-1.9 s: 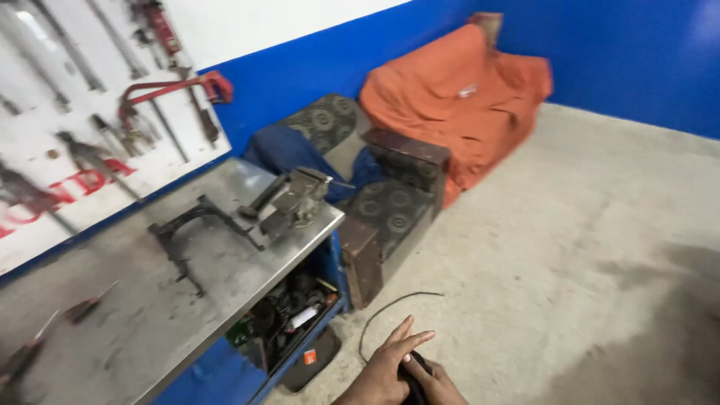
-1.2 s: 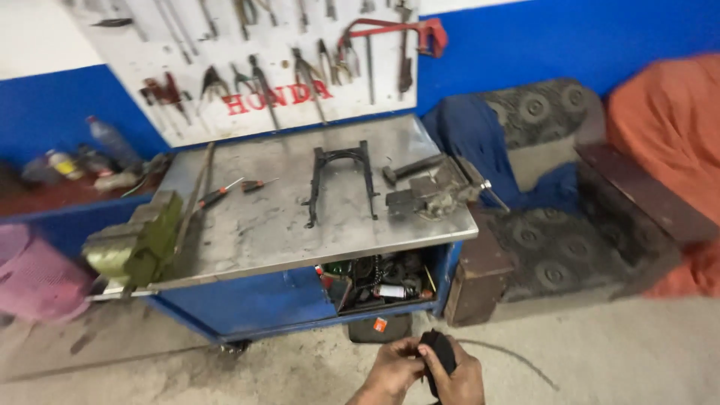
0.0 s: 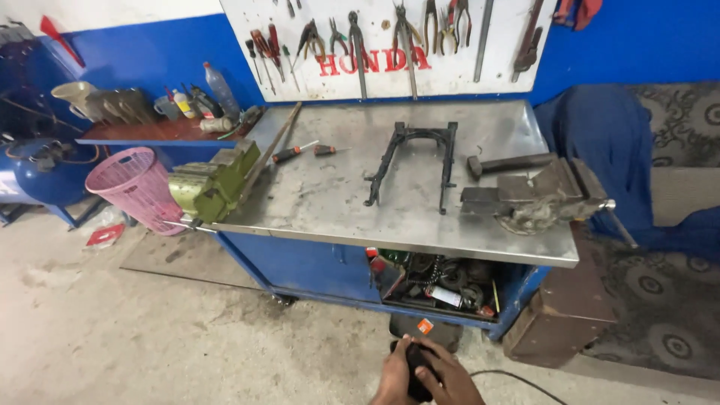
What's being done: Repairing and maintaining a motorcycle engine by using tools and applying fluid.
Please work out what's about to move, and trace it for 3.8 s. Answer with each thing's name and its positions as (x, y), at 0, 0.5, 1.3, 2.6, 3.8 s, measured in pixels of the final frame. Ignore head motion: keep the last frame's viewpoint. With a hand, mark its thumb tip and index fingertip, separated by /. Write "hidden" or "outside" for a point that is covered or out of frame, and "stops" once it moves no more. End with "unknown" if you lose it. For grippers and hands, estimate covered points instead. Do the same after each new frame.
black cloth rag: (420, 369) (414, 323) (406, 299) (421, 301) (420, 301)
left hand: (406, 336)/(419, 348) (404, 303)/(407, 305) (398, 285)/(390, 288) (393, 312)/(391, 311) unknown
right hand: (416, 368)/(411, 345) (430, 307)/(423, 309) (404, 297)/(410, 286) (418, 305)/(425, 295) (418, 300)/(424, 290)

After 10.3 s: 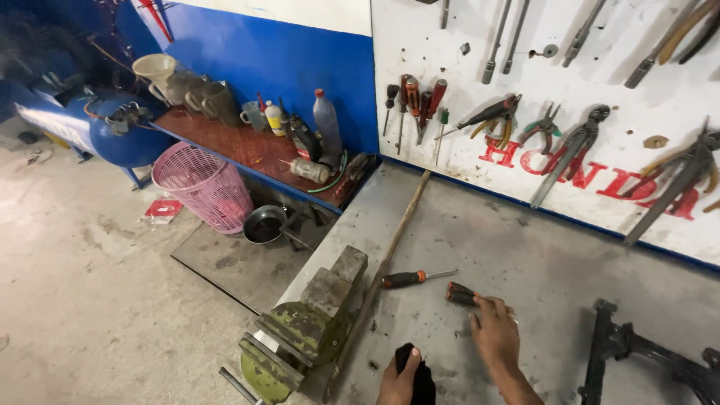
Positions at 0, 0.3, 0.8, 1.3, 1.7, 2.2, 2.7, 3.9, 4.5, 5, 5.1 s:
black cloth rag: (416, 377) (414, 371) (395, 389) (395, 389) (395, 389) (388, 391) (395, 346) hidden hidden hidden hidden
screwdriver with black and orange handle: (462, 299) (460, 303) (460, 303) (485, 323) (486, 340) (538, 326) (483, 344) (185, 211) (224, 129) (203, 85) hidden
clear plastic bottle: (326, 124) (326, 124) (326, 124) (326, 124) (326, 124) (326, 124) (326, 124) (326, 124) (326, 124) (286, 66) (269, 76)
left hand: (417, 339)/(408, 360) (409, 339)/(400, 366) (453, 335)/(445, 323) (468, 341)/(468, 360) (474, 350)/(472, 382) (458, 379)/(429, 337) (427, 362)/(411, 334) (225, 228)/(235, 232) (262, 153)/(250, 161) (241, 109)/(243, 119) (228, 97)/(234, 92)
right hand: (472, 316)/(477, 301) (461, 312)/(467, 305) (464, 299)/(456, 301) (483, 313)/(477, 316) (487, 325)/(477, 335) (529, 310)/(531, 316) (469, 337)/(487, 332) (234, 236)/(242, 236) (325, 103)/(342, 93) (301, 50)/(310, 55) (286, 54)/(293, 60)

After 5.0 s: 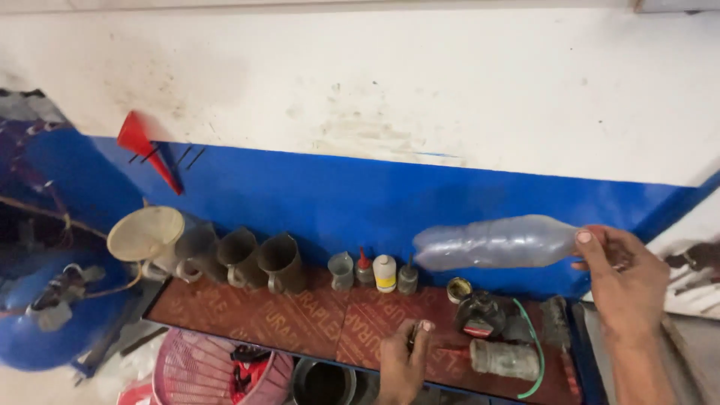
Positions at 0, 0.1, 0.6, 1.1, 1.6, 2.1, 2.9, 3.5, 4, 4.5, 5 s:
clear plastic bottle: (501, 243) (474, 263) (366, 315) (360, 333) (378, 366) (357, 380) (329, 393) (282, 391) outside outside (284, 394)
left hand: (424, 326)/(423, 339) (422, 326)/(420, 308) (376, 339)/(364, 287) (372, 359)/(366, 309) (366, 397)/(384, 342) (338, 402)/(368, 363) outside/(330, 401) outside/(284, 367) outside/(233, 387) outside/(253, 398) outside/(266, 372)
right hand: (579, 232)/(586, 234) (548, 243)/(550, 246) (361, 330)/(382, 331) (384, 334)/(412, 361) (396, 367)/(405, 366) (402, 379)/(382, 376) unknown

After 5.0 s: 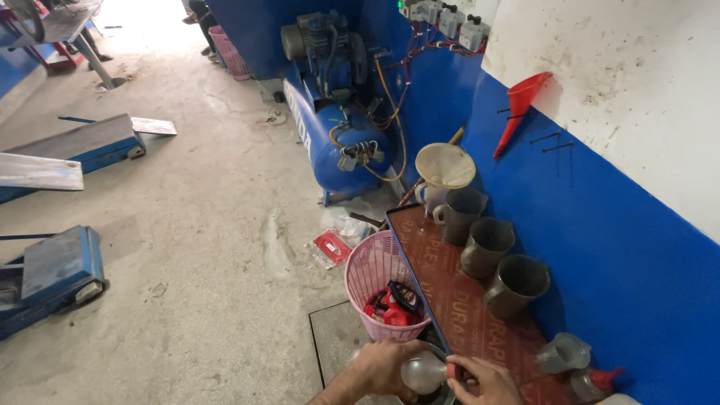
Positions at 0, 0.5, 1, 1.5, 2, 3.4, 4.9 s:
clear plastic bottle: (420, 372) (375, 367) (346, 369) (324, 359) (316, 355) (379, 327) (489, 326)
left hand: (411, 402)/(429, 347) (376, 397)/(387, 343) (348, 396)/(366, 351) (318, 385)/(344, 346) (307, 379)/(335, 342) (386, 341)/(399, 323) (479, 347)/(503, 309)
right hand: (452, 379)/(448, 360) (408, 370)/(415, 365) (376, 367)/(384, 384) (349, 377)/(365, 394) (351, 375)/(354, 381) (417, 360)/(417, 368) (542, 391)/(529, 367)

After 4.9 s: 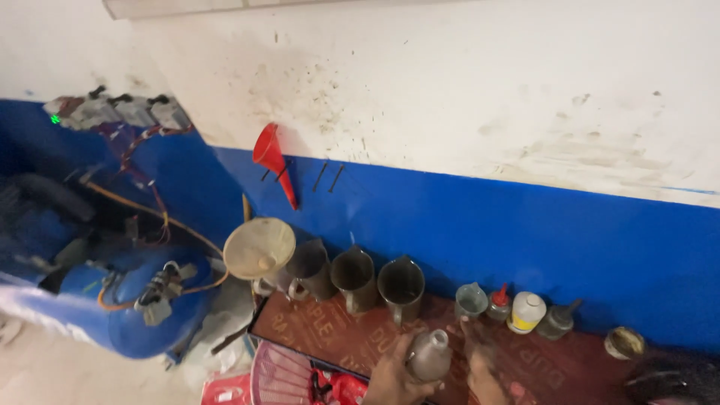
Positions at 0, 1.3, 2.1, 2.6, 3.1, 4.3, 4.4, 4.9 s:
clear plastic bottle: (429, 358) (523, 381) (528, 384) (528, 382) (528, 379) (516, 360) stops
small translucent measuring jug: (470, 301) outside outside outside outside (598, 379) (599, 380) (603, 378)
left hand: (441, 387)/(423, 330) outside/(527, 350) outside/(536, 351) outside/(536, 350) outside/(534, 347) (523, 395)/(516, 329) stops
right hand: (485, 338)/(463, 329) outside outside outside (629, 398)/outside (599, 363)/outside (599, 362)/outside (599, 358)/(620, 395)

